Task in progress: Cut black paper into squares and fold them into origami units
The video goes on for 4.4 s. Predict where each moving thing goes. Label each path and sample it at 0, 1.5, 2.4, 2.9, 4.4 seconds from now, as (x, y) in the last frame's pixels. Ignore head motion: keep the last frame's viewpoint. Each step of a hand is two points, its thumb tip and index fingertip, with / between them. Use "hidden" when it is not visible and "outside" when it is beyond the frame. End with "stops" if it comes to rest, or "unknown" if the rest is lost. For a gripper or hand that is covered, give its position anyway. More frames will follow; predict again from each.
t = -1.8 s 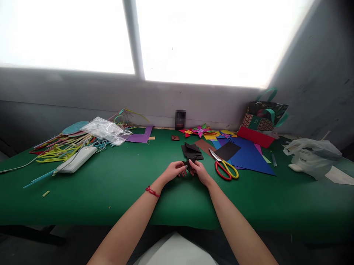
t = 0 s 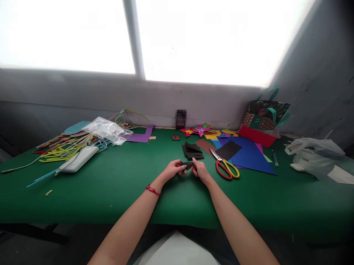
folded black paper unit: (188, 165) (191, 161) (189, 161) (190, 160) (188, 155)
folded brown paper unit: (176, 138) (177, 139) (178, 157) stops
left hand: (187, 166)/(184, 168) (181, 147)/(179, 141) (181, 163)/(180, 155) (179, 163)/(178, 159) (182, 160)/(181, 155)
right hand: (194, 158)/(191, 171) (196, 156)/(195, 165) (193, 158)/(192, 166) (194, 157)/(191, 164) (193, 157)/(191, 155)

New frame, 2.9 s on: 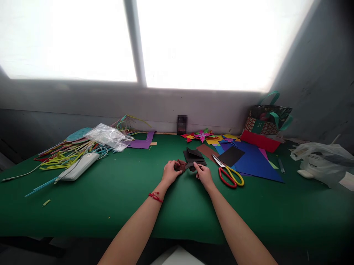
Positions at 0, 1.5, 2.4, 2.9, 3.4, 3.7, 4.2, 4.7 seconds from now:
left hand: (181, 170)/(179, 166) (184, 167)/(183, 162) (188, 170)/(188, 168) (188, 170)/(188, 172) (188, 168)/(191, 173) (188, 167)/(191, 177) (184, 164)/(187, 169) (178, 170)/(177, 165)
right hand: (196, 164)/(194, 171) (196, 164)/(193, 162) (192, 166)/(190, 164) (192, 167)/(189, 165) (193, 165)/(191, 163) (194, 165)/(191, 163) (196, 164)/(195, 162) (199, 162)/(199, 161)

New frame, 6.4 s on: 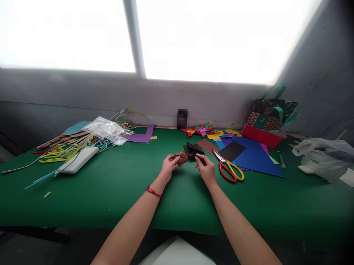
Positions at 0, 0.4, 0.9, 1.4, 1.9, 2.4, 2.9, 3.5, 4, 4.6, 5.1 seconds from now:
folded black paper unit: (195, 157) (194, 157) (193, 158) (191, 162) (191, 163) (192, 164) (192, 163) (192, 164) (191, 159) (193, 158) (192, 163)
left hand: (179, 157)/(177, 158) (180, 157)/(176, 159) (182, 158)/(178, 159) (182, 159)/(177, 160) (182, 159)/(177, 160) (183, 161)/(179, 162) (181, 160)/(177, 161) (182, 160)/(178, 160) (180, 157)/(179, 154) (174, 152)/(180, 154) (183, 161)/(184, 157)
right hand: (197, 159)/(196, 155) (196, 158)/(195, 157) (195, 159)/(194, 158) (193, 161)/(191, 162) (192, 161)/(191, 165) (193, 163)/(192, 167) (192, 162)/(191, 166) (192, 163)/(191, 167) (194, 161)/(193, 154) (195, 160)/(192, 155) (191, 164)/(189, 158)

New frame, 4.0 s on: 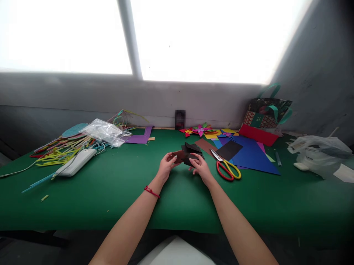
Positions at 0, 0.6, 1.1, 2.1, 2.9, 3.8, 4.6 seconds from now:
left hand: (177, 157)/(177, 154) (172, 152)/(178, 154) (181, 161)/(182, 157) (182, 161)/(182, 159) (181, 160)/(181, 159) (180, 160)/(180, 159) (181, 160)/(181, 156)
right hand: (191, 160)/(190, 154) (192, 160)/(190, 155) (189, 164)/(186, 158) (186, 166)/(187, 165) (186, 163)/(186, 163) (188, 161)/(187, 162) (186, 162)/(185, 165)

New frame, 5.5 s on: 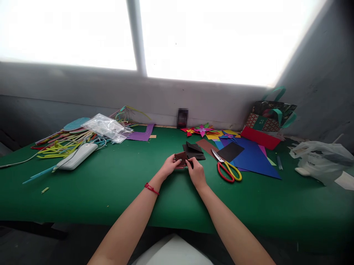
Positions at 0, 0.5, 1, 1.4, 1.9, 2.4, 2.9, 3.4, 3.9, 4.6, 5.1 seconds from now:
left hand: (183, 160)/(182, 157) (183, 162)/(183, 158) (181, 157)/(182, 155) (181, 159)/(183, 156) (181, 156)/(181, 153) (180, 156)/(180, 154) (179, 156)/(179, 154) (179, 154)/(180, 151) (181, 157)/(182, 156) (178, 154)/(181, 154) (182, 158)/(182, 158)
right hand: (188, 162)/(187, 163) (187, 162)/(187, 163) (189, 161)/(190, 162) (188, 163)/(187, 163) (190, 159)/(191, 159) (190, 161)/(192, 163) (188, 162)/(191, 164) (188, 161)/(187, 159) (190, 161)/(188, 160) (194, 164)/(188, 156) (189, 161)/(188, 164)

